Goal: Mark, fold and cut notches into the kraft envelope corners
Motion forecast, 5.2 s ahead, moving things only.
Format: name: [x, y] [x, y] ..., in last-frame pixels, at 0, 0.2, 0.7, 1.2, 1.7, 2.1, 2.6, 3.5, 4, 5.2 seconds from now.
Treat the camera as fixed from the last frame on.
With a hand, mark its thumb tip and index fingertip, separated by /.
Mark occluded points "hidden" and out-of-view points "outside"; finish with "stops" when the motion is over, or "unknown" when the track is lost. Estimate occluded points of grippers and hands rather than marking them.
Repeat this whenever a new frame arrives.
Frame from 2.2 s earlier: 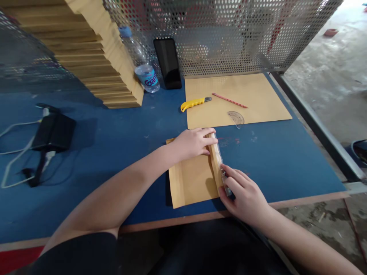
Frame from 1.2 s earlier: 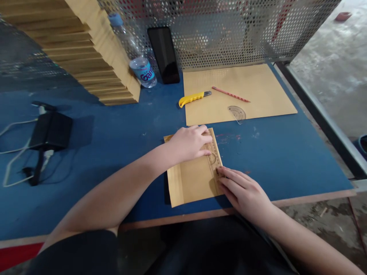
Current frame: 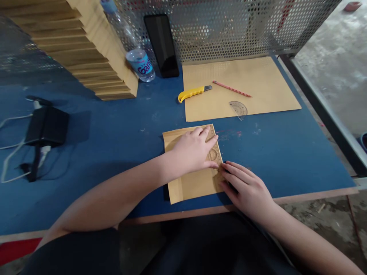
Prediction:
clear plastic protractor: [239, 108] [239, 108] [239, 108] [239, 108] [239, 108] [239, 108] [239, 108] [240, 107] [234, 119] [219, 128]
left hand: [218, 165]/[216, 135] [218, 165]/[216, 135] [218, 165]/[216, 135] [220, 180]/[215, 134] [221, 181]/[215, 134] stops
right hand: [224, 180]/[217, 174] [223, 180]/[218, 175] [224, 179]/[221, 178] [221, 182]/[218, 170] [222, 182]/[220, 175] [223, 182]/[220, 174] [225, 181]/[221, 174] [237, 109]/[240, 100] [228, 120]/[227, 114] [220, 134]/[224, 128]

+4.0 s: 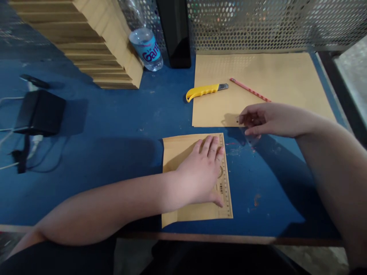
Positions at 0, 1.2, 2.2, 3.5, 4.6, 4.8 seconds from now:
clear plastic protractor: [250, 131] [231, 139] [238, 113] [230, 141] [234, 182] [236, 171]
right hand: [243, 132]/[243, 124] [230, 147]/[237, 141] [230, 125]/[240, 117] [239, 149]/[221, 143] [252, 195]/[227, 191] [256, 188]/[229, 180]

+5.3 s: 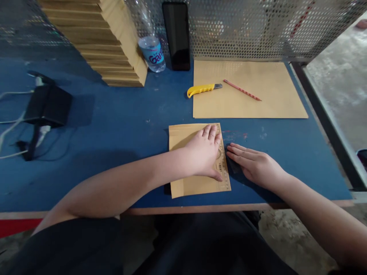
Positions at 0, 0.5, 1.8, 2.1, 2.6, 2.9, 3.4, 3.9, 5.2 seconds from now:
small folded kraft paper: [198, 159] [198, 159] [198, 159] [199, 160] [200, 161] [203, 162] [205, 162] [206, 160] [209, 159]
clear plastic ruler: [221, 157] [222, 157] [222, 157] [206, 160] [191, 170] [198, 163] [205, 156] stops
clear plastic protractor: [231, 156] [231, 161] [238, 192] [249, 181] [270, 87] [269, 90] [261, 90] stops
yellow utility knife: [204, 89] [204, 89] [204, 89] [204, 89] [204, 89] [204, 89] [204, 89] [199, 89] [246, 93]
left hand: [223, 181]/[220, 132] [224, 181]/[220, 132] [222, 181]/[220, 133] [202, 180]/[209, 132] [217, 154]/[207, 140] [223, 155]/[210, 132] [229, 147]/[219, 124] [224, 146]/[227, 121] [228, 146]/[236, 146]
right hand: [243, 160]/[226, 154] [247, 169]/[227, 165] [255, 206]/[234, 203] [265, 180]/[252, 180] [267, 93]/[274, 76] [270, 92]/[275, 79] [255, 103]/[251, 96] [205, 89]/[196, 87] [248, 107]/[242, 101]

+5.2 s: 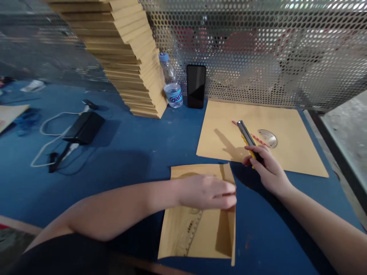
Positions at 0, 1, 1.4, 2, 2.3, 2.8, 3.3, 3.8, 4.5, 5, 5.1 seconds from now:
small folded kraft paper: [199, 211] [203, 212] [204, 216] [198, 200] [198, 198] [198, 198] [197, 198] [199, 194] [197, 192] [200, 192] [199, 196]
clear plastic ruler: [194, 218] [194, 218] [194, 218] [194, 218] [194, 218] [194, 218] [194, 218] [185, 227] [117, 180] [110, 177] [110, 177]
yellow utility knife: [249, 142] [237, 152] [235, 159] [236, 157] [237, 156] [242, 156] [240, 157] [234, 161] stops
left hand: [225, 197]/[234, 197] [226, 187]/[224, 163] [223, 183]/[230, 174] [209, 165]/[218, 162] [211, 164]/[219, 162] [210, 161]/[215, 160] [175, 168]/[177, 161] [153, 258]/[170, 245] [92, 210]/[103, 199] [178, 177]/[176, 152] [179, 178]/[179, 154]
right hand: [250, 156]/[244, 148] [239, 172]/[237, 166] [236, 181]/[235, 172] [230, 189]/[232, 169] [231, 188]/[233, 168] [234, 186]/[238, 167] [233, 185]/[236, 170] [230, 188]/[231, 173] stops

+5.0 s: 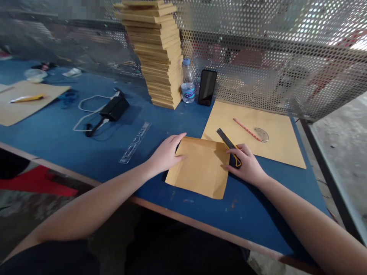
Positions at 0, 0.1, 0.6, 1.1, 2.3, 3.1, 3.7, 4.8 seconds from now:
left hand: [185, 154]/[185, 134] [185, 155]/[187, 136] [186, 148]/[184, 132] [186, 148]/[184, 134] [189, 147]/[188, 137] [190, 149]/[193, 143] [190, 148]/[193, 140] [192, 151]/[194, 144]

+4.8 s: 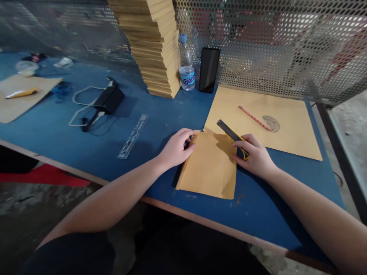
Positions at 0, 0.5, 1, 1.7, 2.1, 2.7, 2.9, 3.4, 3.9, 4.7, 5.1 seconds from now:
yellow utility knife: [234, 137] [227, 132] [227, 134] [234, 129] [231, 132] [228, 137] [229, 135] stops
left hand: [194, 144]/[197, 137] [196, 144]/[198, 130] [195, 142]/[201, 137] [201, 139]/[204, 142] [201, 139]/[205, 141] [202, 137]/[204, 140] [200, 136]/[202, 138] [177, 152]/[188, 147] [178, 190]/[182, 196] [184, 190]/[189, 189] [186, 184]/[192, 179]
right hand: [234, 154]/[231, 146] [232, 145]/[225, 142] [234, 146]/[226, 145] [236, 143]/[232, 138] [237, 143]/[230, 142] [239, 145]/[228, 145] [238, 145]/[229, 144] [236, 146]/[231, 141] stops

